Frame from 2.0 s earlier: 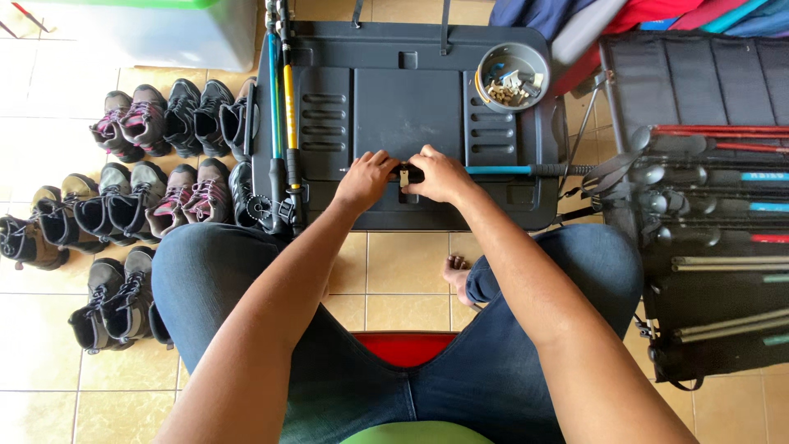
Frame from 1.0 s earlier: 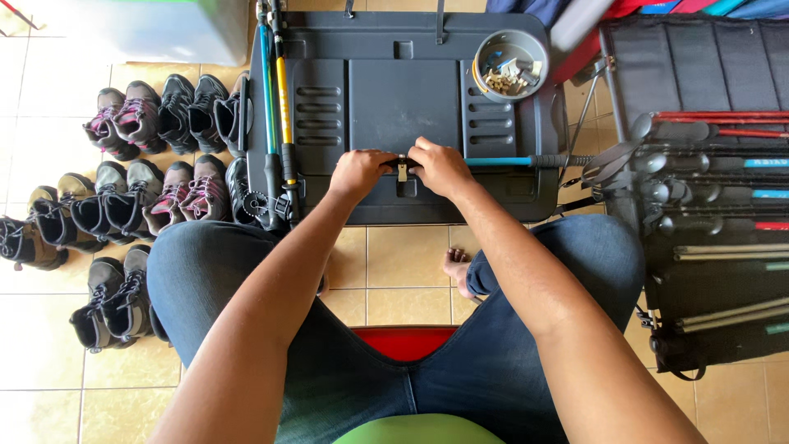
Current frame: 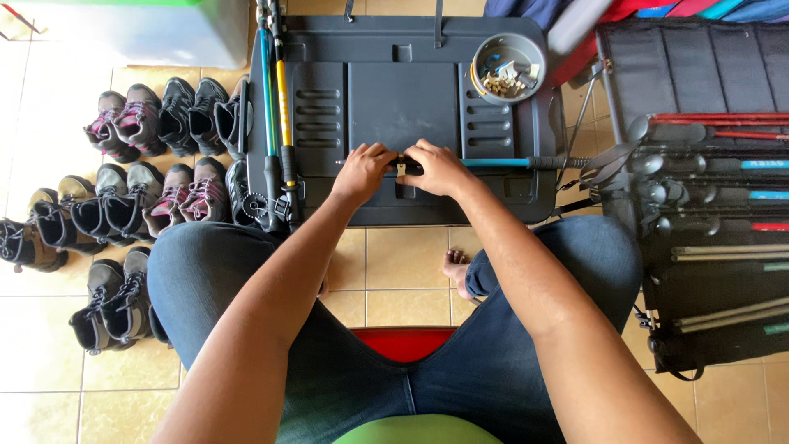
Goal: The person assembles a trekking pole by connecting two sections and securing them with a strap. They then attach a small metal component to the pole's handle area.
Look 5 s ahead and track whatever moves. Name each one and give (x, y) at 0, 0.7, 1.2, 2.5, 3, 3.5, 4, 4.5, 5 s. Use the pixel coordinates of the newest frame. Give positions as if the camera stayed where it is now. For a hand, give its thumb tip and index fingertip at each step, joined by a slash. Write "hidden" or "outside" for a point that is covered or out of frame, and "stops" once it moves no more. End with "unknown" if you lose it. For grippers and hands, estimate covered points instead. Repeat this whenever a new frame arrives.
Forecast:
small pale metal clip: hidden hidden hidden hidden hidden (445, 123) (419, 160) hidden hidden
left hand: (392, 168)/(396, 157) (395, 167)/(396, 158) (387, 169)/(388, 156) (381, 174)/(383, 163) (380, 174)/(381, 163) (386, 172)/(391, 158) stops
right hand: (397, 181)/(404, 157) (405, 172)/(410, 162) (410, 169)/(412, 160) (498, 87)/(494, 69) (497, 80)/(501, 78) (445, 126)/(441, 117) (416, 166)/(412, 156) (415, 160)/(417, 152) (401, 176)/(404, 170)

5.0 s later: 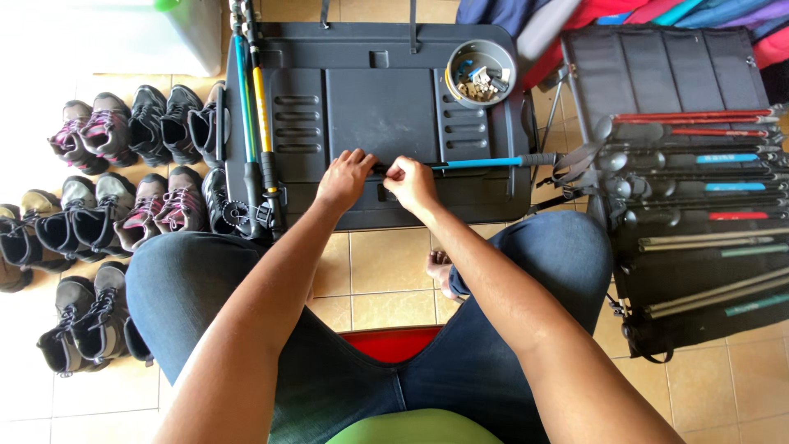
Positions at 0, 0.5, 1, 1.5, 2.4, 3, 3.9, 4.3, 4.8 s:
right hand: (384, 180)/(388, 175) (377, 180)/(379, 176) (372, 179)/(377, 175) (382, 176)/(385, 165) (381, 173)/(380, 170) (383, 175)/(382, 175) (395, 177)/(395, 175) (391, 179)/(393, 168) (483, 92)/(479, 92)

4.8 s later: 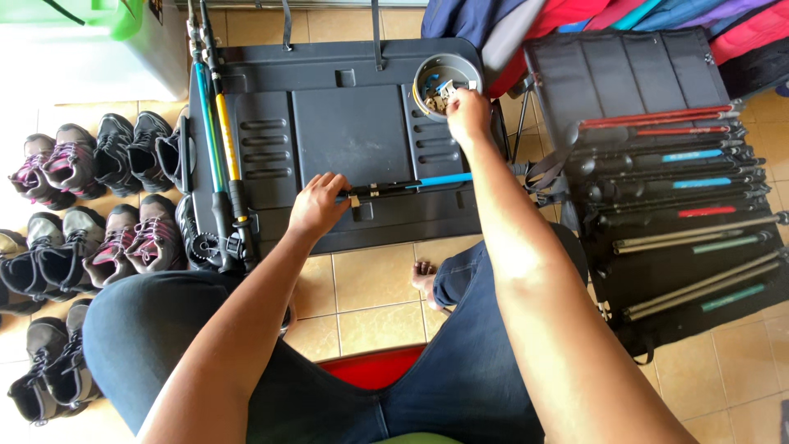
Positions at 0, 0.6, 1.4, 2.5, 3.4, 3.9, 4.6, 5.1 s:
left hand: (349, 203)/(345, 189) (349, 205)/(346, 192) (347, 204)/(348, 187) (349, 200)/(350, 186) (348, 190)/(346, 181) (346, 183)/(344, 180) stops
right hand: (452, 103)/(448, 103) (446, 107)/(447, 104) (451, 109)/(452, 107) (362, 178)/(358, 175) (358, 178)/(354, 174) (359, 179)/(355, 174) (351, 177)/(348, 175) (352, 176)/(348, 176)

